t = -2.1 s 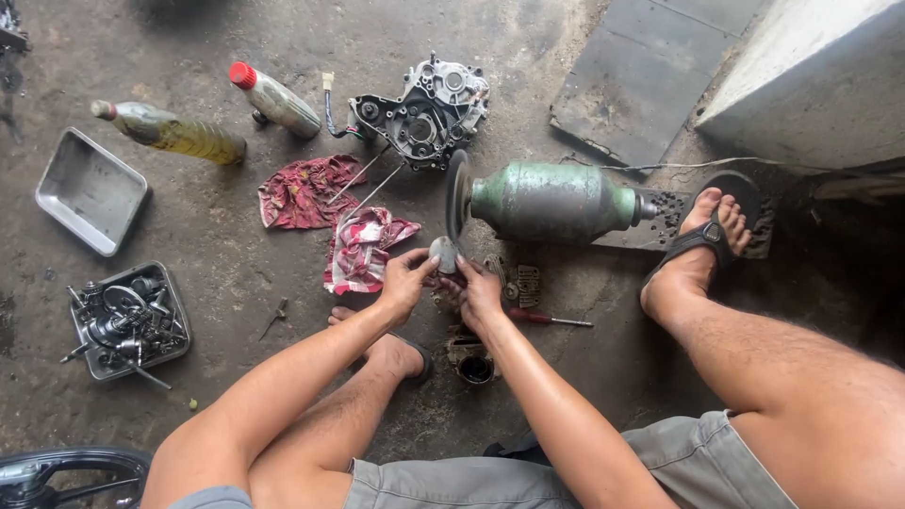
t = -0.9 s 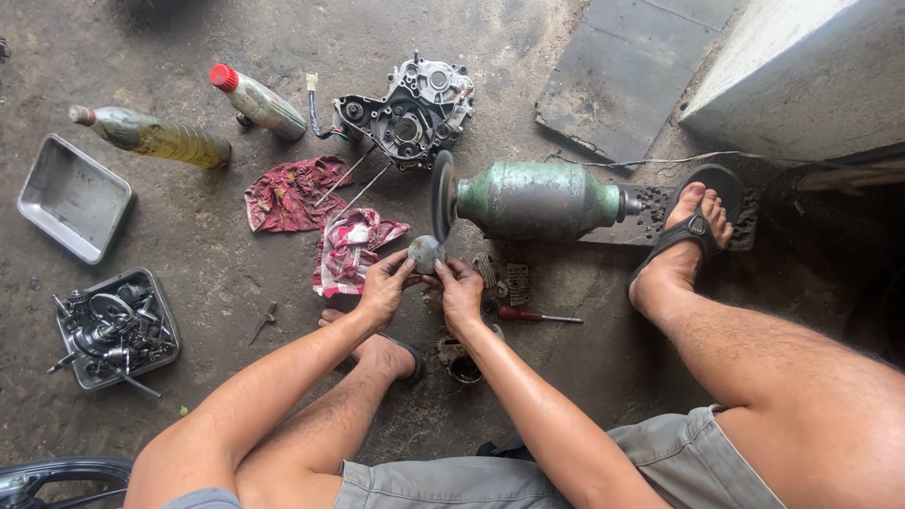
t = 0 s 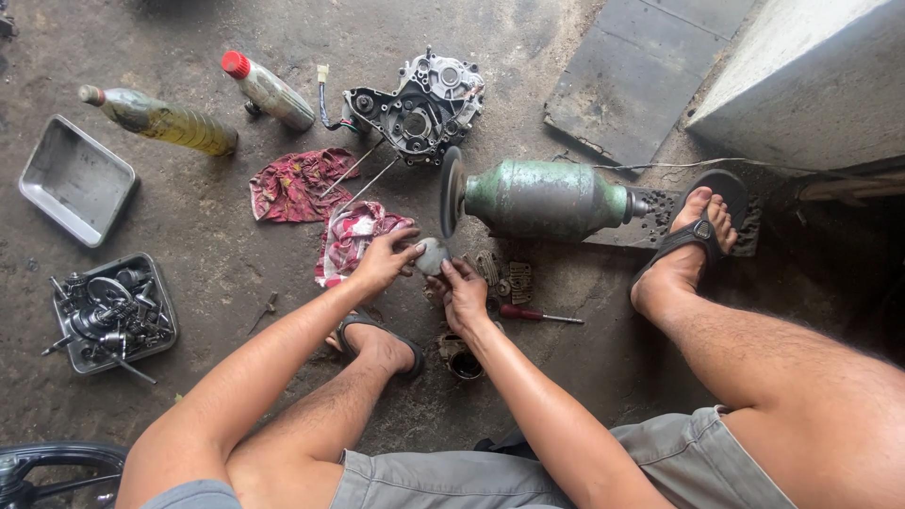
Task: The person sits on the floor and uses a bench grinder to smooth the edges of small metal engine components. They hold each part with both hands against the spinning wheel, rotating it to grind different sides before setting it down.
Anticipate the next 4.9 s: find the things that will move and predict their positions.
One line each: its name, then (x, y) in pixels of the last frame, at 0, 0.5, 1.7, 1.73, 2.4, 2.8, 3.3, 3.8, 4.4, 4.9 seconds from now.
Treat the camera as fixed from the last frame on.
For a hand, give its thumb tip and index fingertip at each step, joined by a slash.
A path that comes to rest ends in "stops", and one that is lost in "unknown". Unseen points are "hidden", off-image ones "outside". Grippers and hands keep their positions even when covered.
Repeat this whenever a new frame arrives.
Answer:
round metal cover: (431, 256) (433, 234) (452, 255) (451, 253) (430, 247) (432, 249) (436, 251) (441, 247) (431, 242) (441, 247)
left hand: (427, 247)/(422, 228) (433, 244)/(432, 225) (443, 251)/(447, 238) (442, 253)/(445, 239) (424, 256)/(423, 246) (427, 255)/(426, 242) (438, 264)/(427, 235) (444, 255)/(445, 235) (437, 256)/(430, 231) (443, 257)/(444, 231)

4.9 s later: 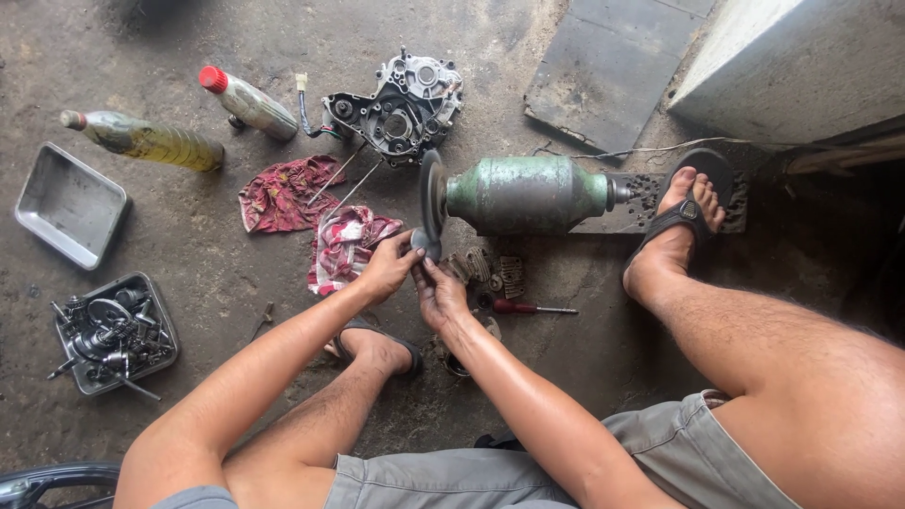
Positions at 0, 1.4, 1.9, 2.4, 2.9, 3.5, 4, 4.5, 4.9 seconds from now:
left hand: (426, 253)/(426, 227) (429, 250)/(433, 233) (411, 261)/(411, 236) (416, 262)/(415, 240) (406, 254)/(413, 235) (420, 262)/(420, 256) (427, 266)/(430, 257) (410, 266)/(410, 250) (424, 267)/(425, 260)
right hand: (425, 254)/(429, 251) (429, 250)/(437, 252) (414, 261)/(426, 255) (418, 269)/(428, 262) (425, 269)/(429, 260) (430, 261)/(430, 256) (434, 272)/(436, 267) (422, 265)/(428, 255) (429, 258)/(435, 251)

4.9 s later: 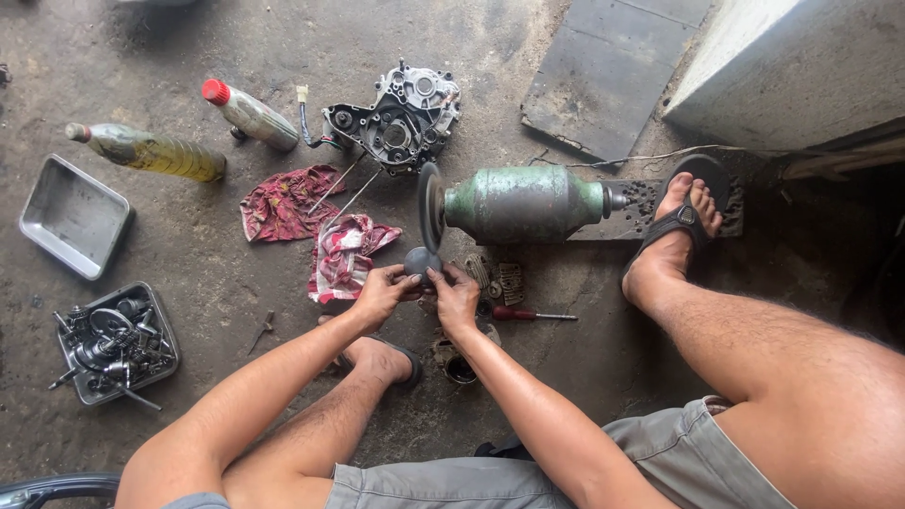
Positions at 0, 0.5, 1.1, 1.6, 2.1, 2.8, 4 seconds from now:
left hand: (423, 276)/(424, 269) (421, 274)/(424, 270) (422, 279)/(421, 265) (430, 279)/(428, 269) (406, 280)/(408, 260) (427, 274)/(424, 262) (419, 277)/(417, 269)
right hand: (428, 268)/(433, 261) (431, 277)/(437, 270) (420, 272)/(422, 265) (437, 278)/(439, 270) (415, 283)/(422, 266) (429, 273)/(435, 262) (423, 270)/(426, 265)

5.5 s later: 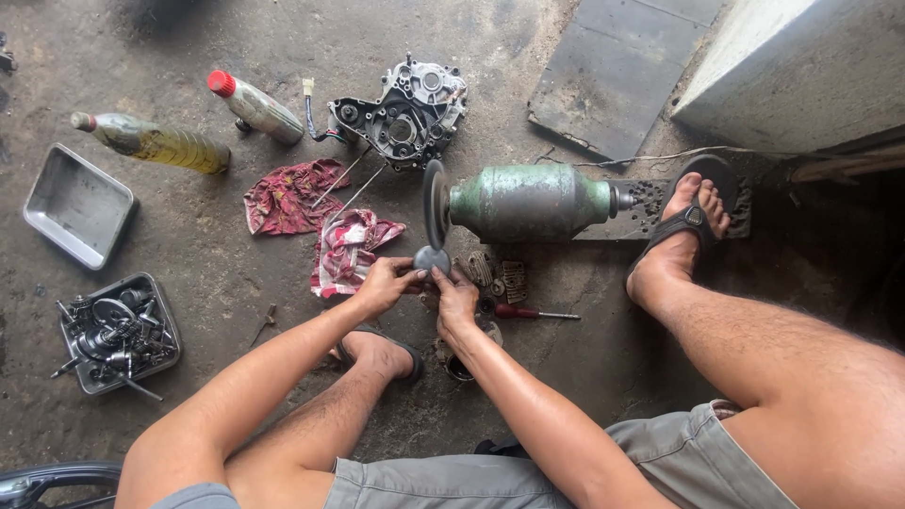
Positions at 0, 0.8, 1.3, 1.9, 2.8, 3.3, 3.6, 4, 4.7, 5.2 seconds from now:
round metal cover: (431, 262) (412, 270) (417, 272) (383, 274) (361, 277) stops
finned metal cover: (482, 266) (482, 266) (482, 266) (484, 263) (450, 293) (412, 302) (405, 306) (392, 297) (401, 284) (438, 261)
left hand: (432, 272)/(433, 265) (402, 283)/(403, 265) (393, 287)/(395, 251) (374, 284)/(358, 270) (456, 297)/(451, 294) (410, 300)/(410, 294) (398, 302)/(401, 299) (378, 296)/(382, 291) (395, 279)/(398, 273) (434, 265)/(431, 258)
right hand: (432, 265)/(435, 259) (419, 277)/(422, 268) (423, 274)/(431, 267) (473, 287)/(475, 253) (454, 310)/(454, 293) (462, 249)/(482, 193) (469, 267)/(474, 188) (461, 257)/(474, 181) (464, 233)/(491, 212) (430, 272)/(440, 267)

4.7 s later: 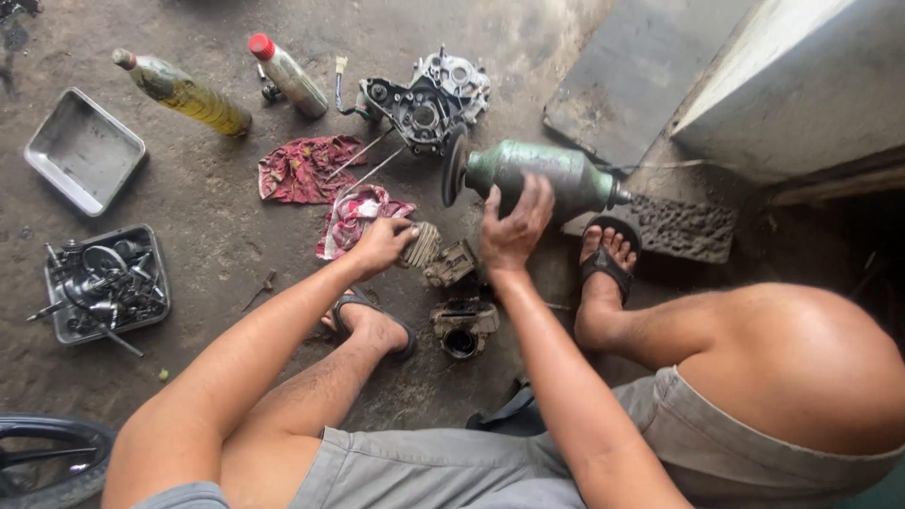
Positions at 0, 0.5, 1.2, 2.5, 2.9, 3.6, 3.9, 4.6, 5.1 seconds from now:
finned metal cover: (419, 245) (454, 233) (454, 228) (444, 224) (446, 223) (448, 221) (455, 220) (436, 222) (453, 233)
left hand: (420, 231)/(421, 229) (452, 231)/(447, 226) (444, 226)/(441, 223) (430, 212)/(436, 214) (432, 211)/(439, 213) (432, 213)/(438, 215) (435, 213)/(442, 218) (426, 226)/(429, 216) (417, 202)/(418, 212)
right hand: (496, 188)/(523, 171) (447, 237)/(455, 236) (453, 230)/(459, 229) (453, 216)/(456, 214) (444, 219)/(446, 217) (436, 226)/(437, 224) (437, 230)/(438, 227) (443, 232)/(441, 228) (458, 230)/(461, 229)

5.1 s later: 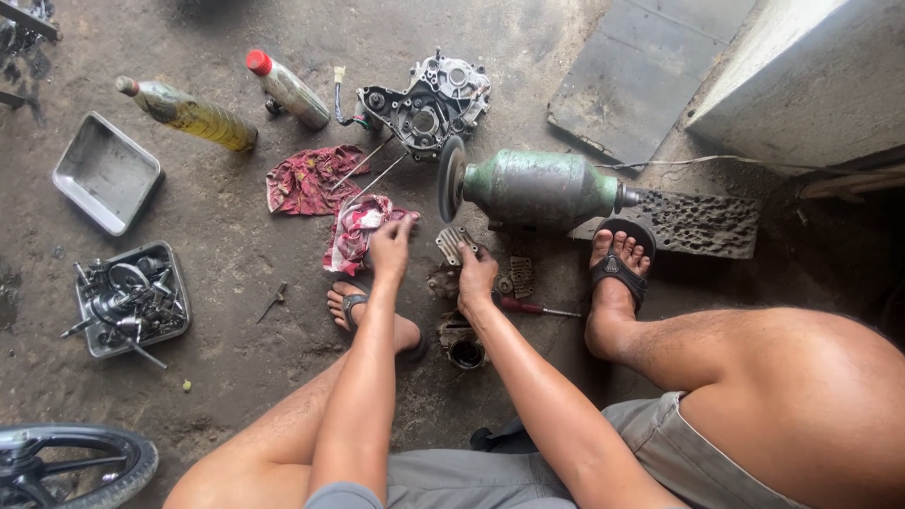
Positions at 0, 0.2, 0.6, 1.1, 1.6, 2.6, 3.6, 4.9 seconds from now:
engine crankcase with long studs: (430, 106) (430, 106) (405, 109) (316, 173) (320, 195) stops
left hand: (416, 218)/(418, 227) (377, 199)/(356, 172) (360, 172)/(342, 168) (307, 248)/(287, 255) (429, 238)/(427, 226) (455, 235)/(452, 234) (446, 234)/(440, 229) (444, 242)/(441, 237)

